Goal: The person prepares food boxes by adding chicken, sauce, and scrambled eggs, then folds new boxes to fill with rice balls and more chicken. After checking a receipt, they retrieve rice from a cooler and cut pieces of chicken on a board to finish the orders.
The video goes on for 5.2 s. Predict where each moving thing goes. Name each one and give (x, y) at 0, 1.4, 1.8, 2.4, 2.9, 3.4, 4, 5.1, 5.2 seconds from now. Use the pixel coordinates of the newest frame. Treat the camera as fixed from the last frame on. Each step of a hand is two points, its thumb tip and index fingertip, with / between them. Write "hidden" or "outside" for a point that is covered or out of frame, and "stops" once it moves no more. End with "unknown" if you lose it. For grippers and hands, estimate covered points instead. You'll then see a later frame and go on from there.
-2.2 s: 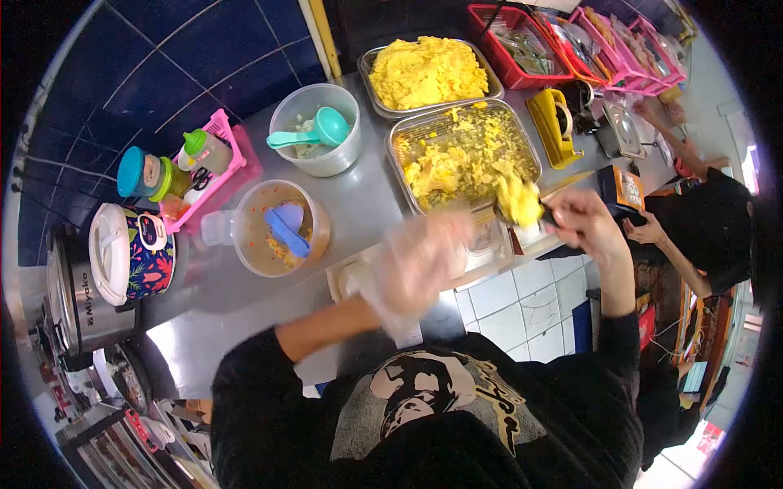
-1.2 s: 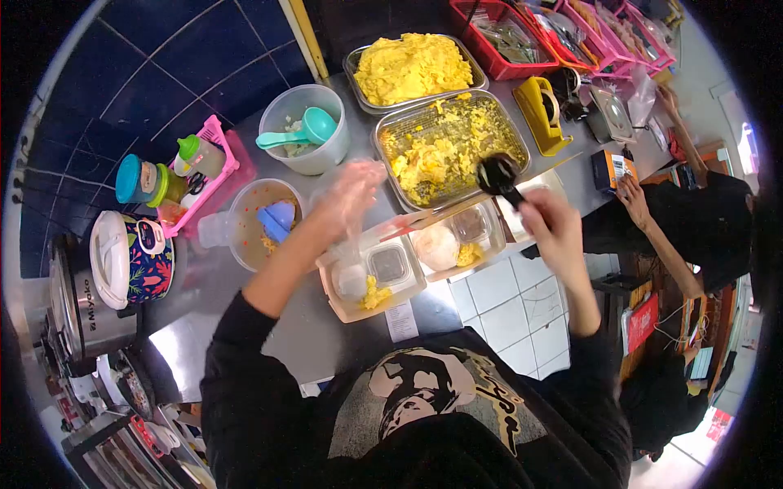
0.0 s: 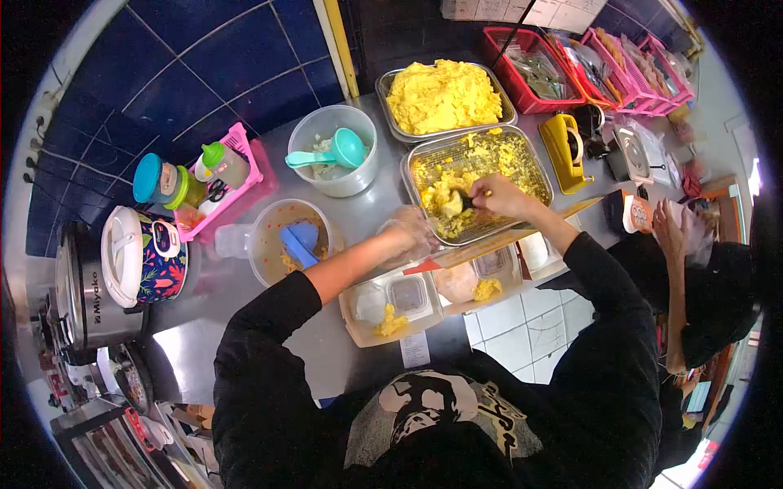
black serving spoon: (461, 202) (573, 248) (547, 222) (577, 203) (480, 211) stops
scoop of scrambled egg: (450, 205) (569, 237) (559, 232) (544, 225) stops
clear packets of green leaves: hidden hidden hidden hidden hidden (558, 72) (488, 342) (507, 256) (504, 293)
left hand: (431, 216)/(435, 216) (396, 197)/(394, 183) (364, 307)/(360, 292) (379, 318)/(374, 306) (458, 285)/(451, 286) (500, 291)/(487, 291) (480, 360)/(475, 342) (400, 338)/(387, 323) (435, 360)/(422, 344)
right hand: (477, 203)/(470, 199) (587, 259)/(586, 256) (550, 253)/(554, 238) (589, 241)/(586, 230) (544, 83)/(544, 68) (576, 69)/(574, 62) (509, 367)/(501, 360) (508, 298)/(516, 293) (506, 325)/(512, 319)

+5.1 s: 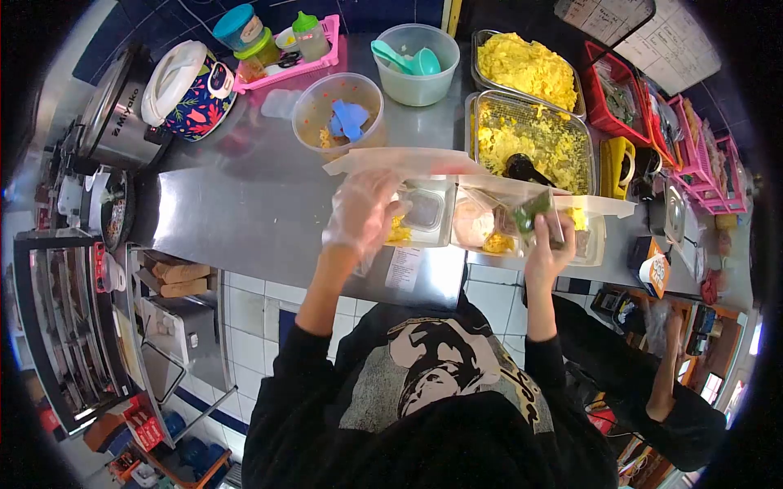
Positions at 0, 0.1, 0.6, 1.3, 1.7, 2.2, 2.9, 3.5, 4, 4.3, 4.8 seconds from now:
clear packets of green leaves: (533, 214) (516, 248) (511, 295) (559, 211) stops
left hand: (406, 204)/(401, 181) (435, 232)/(431, 205) (500, 297)/(503, 278) (399, 290)/(390, 282) (398, 291)/(387, 281) (397, 291)/(380, 264) (415, 315)/(395, 299) (515, 373)/(507, 365) (615, 397)/(617, 392) (644, 402)/(645, 399) (695, 380)/(701, 370)
right hand: (531, 216)/(540, 215) (520, 244)/(528, 242) (513, 296)/(515, 292) (567, 214)/(563, 202) (627, 192)/(625, 184) (650, 217)/(659, 209) (526, 427)/(530, 418) (585, 457)/(592, 451) (618, 445)/(619, 444) (676, 408)/(675, 407) (711, 349)/(711, 352)

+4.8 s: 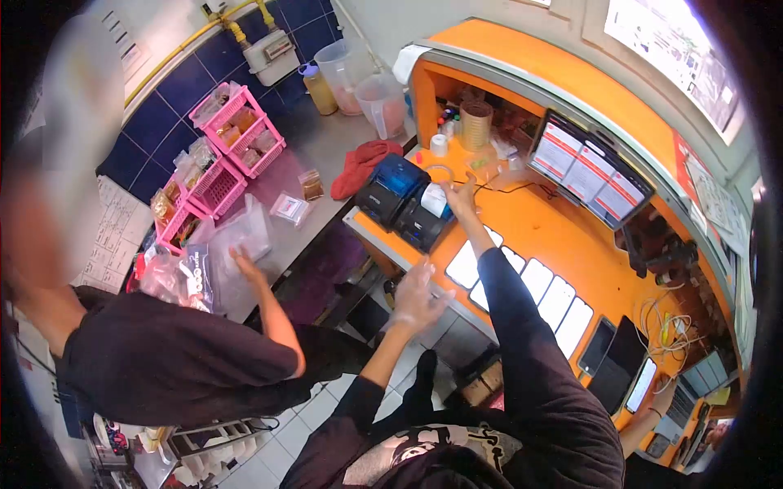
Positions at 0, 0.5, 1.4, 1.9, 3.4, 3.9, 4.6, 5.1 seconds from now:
long white receipt: (434, 198) (453, 236) (222, 481) (212, 483) hidden hidden (218, 474) outside
brown sauce packet: hidden hidden hidden hidden (162, 172) (170, 173) (110, 325) (105, 418)
left hand: (447, 290)/(429, 263) (421, 245)/(409, 223) outside (190, 483)/(194, 485) (199, 417)/(201, 420) (212, 437)/(212, 438) (199, 467)/(205, 471) (198, 487)/outside
right hand: (441, 179)/(469, 168) (440, 229)/(477, 200) outside (114, 434)/(108, 426) (158, 167)/(161, 164) (167, 174)/(167, 167) (60, 334)/(55, 317) (103, 417)/(102, 412)

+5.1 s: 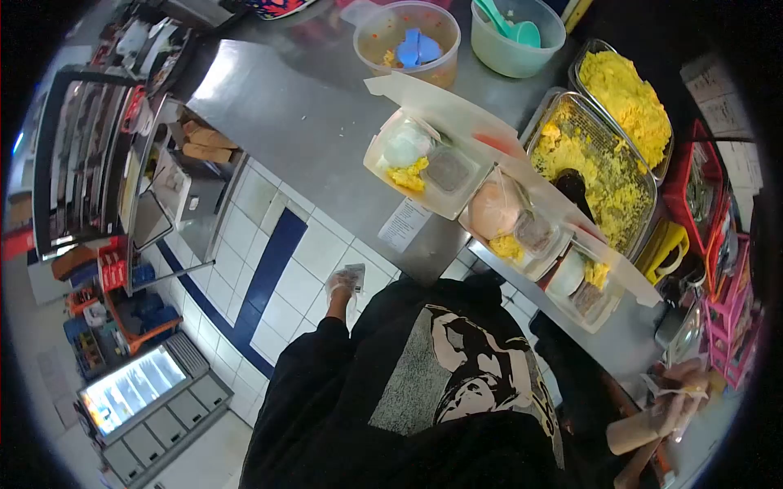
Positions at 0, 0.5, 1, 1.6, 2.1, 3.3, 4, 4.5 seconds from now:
long white receipt: (351, 276) (349, 263) (338, 275) (335, 283) (341, 280) (335, 285) (319, 291) (295, 332)
brown sauce packet: (680, 386) (642, 379) (610, 286) (589, 250) (572, 294) (548, 291) hidden hidden
brown sauce packet: hidden (611, 383) (578, 314) (471, 222) (471, 222) (471, 222) (471, 222) hidden
left hand: (359, 273)/(351, 272) (355, 259)/(352, 259) (350, 274)/(339, 258) (352, 282)/(337, 269) (346, 278)/(342, 273) (334, 280)/(335, 277) (315, 295)/(300, 274) (282, 340)/(289, 303)
right hand: (685, 389)/(694, 374) (647, 391)/(653, 362) (614, 310)/(621, 295) (594, 263)/(597, 253) (565, 284)/(574, 277) (396, 253)/(399, 229) (341, 322)/(353, 300) (302, 336)/(316, 312)

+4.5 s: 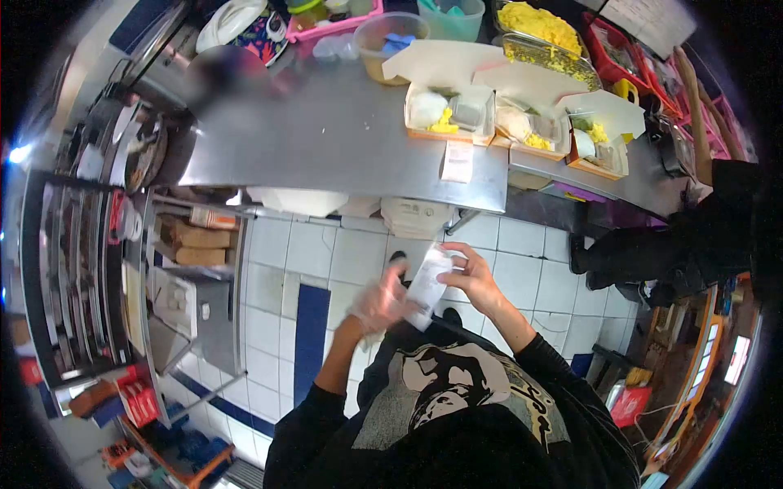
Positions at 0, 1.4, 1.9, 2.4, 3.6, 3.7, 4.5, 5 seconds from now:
long white receipt: (428, 286) (364, 136) (258, 194) (99, 331) (101, 392) hidden hidden hidden
short white receipt slip: hidden hidden (297, 239) (85, 292) (37, 360) (37, 359) hidden hidden
left hand: (417, 304)/(405, 261) (356, 166)/(368, 158) (211, 202)/(214, 194) (95, 332)/(94, 332) (103, 399)/(100, 400) (104, 401)/(103, 403) (75, 396)/(74, 393) unknown
right hand: (440, 280)/(441, 248) (272, 242)/(274, 244) (282, 238)/(287, 239) (75, 298)/(75, 295) unknown

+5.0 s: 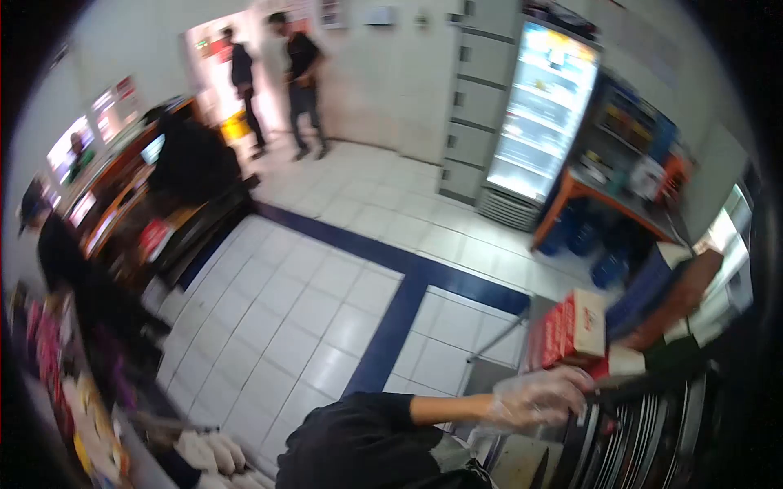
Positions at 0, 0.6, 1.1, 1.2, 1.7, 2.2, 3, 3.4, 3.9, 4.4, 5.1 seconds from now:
blue and white paper food box: (661, 244) (661, 244) (661, 244) (661, 244) (661, 244) (661, 244) (661, 244) (661, 244) (668, 237) (670, 233) (640, 215)

